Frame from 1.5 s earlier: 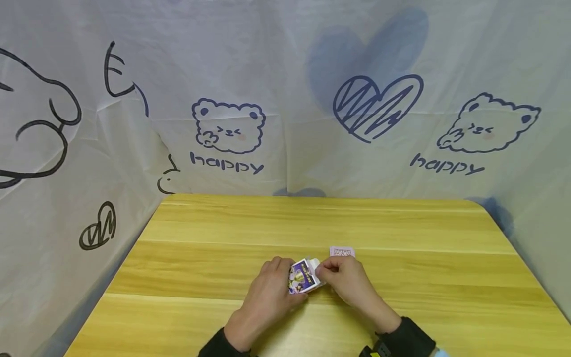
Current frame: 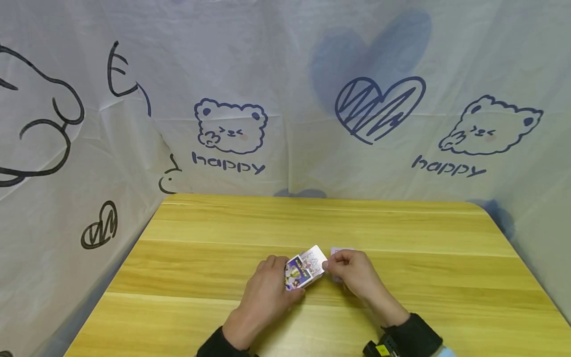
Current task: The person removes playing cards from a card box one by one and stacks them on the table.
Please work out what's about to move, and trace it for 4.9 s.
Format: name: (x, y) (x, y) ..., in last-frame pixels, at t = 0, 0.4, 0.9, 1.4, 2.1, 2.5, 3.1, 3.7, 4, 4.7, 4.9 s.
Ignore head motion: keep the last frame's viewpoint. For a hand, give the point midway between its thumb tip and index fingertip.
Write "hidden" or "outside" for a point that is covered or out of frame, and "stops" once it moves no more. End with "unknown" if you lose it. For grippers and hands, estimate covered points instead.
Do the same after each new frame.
pink-backed playing card: (313, 262) (314, 261) (332, 249) (349, 262) (344, 265) (344, 264) (344, 265) (343, 252) stops
right hand: (322, 261) (323, 260) (343, 237) (352, 242) (345, 247) (345, 248) (346, 245) (318, 261) (314, 268) (318, 270) (321, 266)

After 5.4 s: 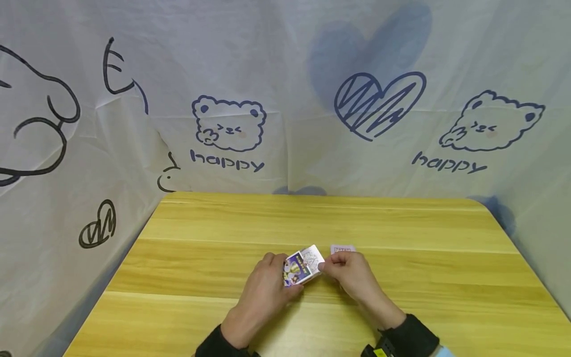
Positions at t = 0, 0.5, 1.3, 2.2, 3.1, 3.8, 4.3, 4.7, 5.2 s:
pink-backed playing card: (312, 260) (316, 254) (351, 255) (344, 262) (344, 263) (342, 252) stops
right hand: (318, 262) (325, 251) (355, 236) (346, 246) (346, 242) (316, 258) (311, 267) (313, 271) (313, 274)

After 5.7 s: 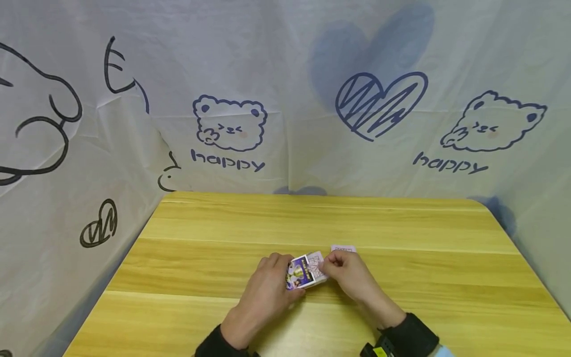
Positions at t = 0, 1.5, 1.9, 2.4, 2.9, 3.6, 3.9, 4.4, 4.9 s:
pink-backed playing card: (317, 266) (347, 255) (348, 261) (344, 263) (344, 263) (343, 257) stops
right hand: (318, 264) (351, 238) (347, 243) (346, 248) (346, 246) (328, 251) (316, 263) (315, 273) (315, 271)

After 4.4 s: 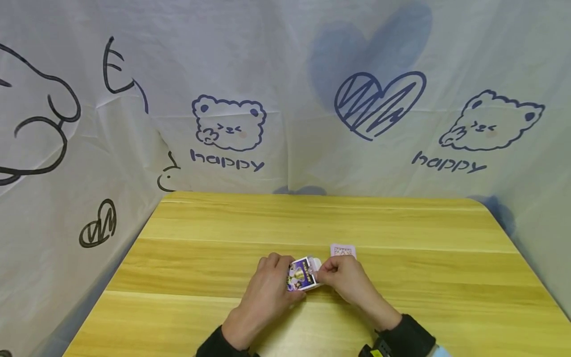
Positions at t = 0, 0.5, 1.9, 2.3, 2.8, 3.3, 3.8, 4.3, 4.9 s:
pink-backed playing card: hidden (314, 267) (309, 257) (311, 254) (332, 239) (345, 260) (342, 261) stops
right hand: (314, 273) (314, 270) (320, 259) (326, 250) (346, 234) (349, 239) stops

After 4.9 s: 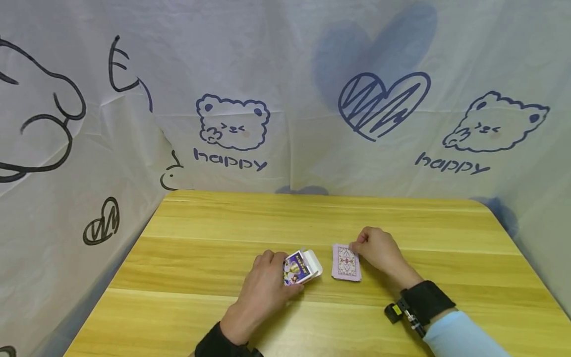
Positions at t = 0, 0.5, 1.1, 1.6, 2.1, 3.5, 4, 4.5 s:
pink-backed playing card: hidden hidden hidden (319, 262) (313, 255) (347, 259) stops
right hand: (349, 242) (330, 247) (314, 271) (318, 261) (320, 258) (349, 241) stops

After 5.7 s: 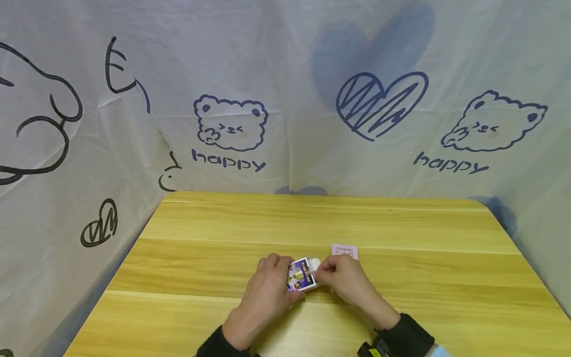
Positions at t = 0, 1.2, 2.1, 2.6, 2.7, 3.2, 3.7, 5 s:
pink-backed playing card: hidden (314, 255) (349, 259) (344, 262) (344, 263) (345, 263) (344, 257) (344, 257)
right hand: (313, 272) (325, 250) (351, 240) (346, 246) (346, 246) (347, 245) (342, 242) (316, 263)

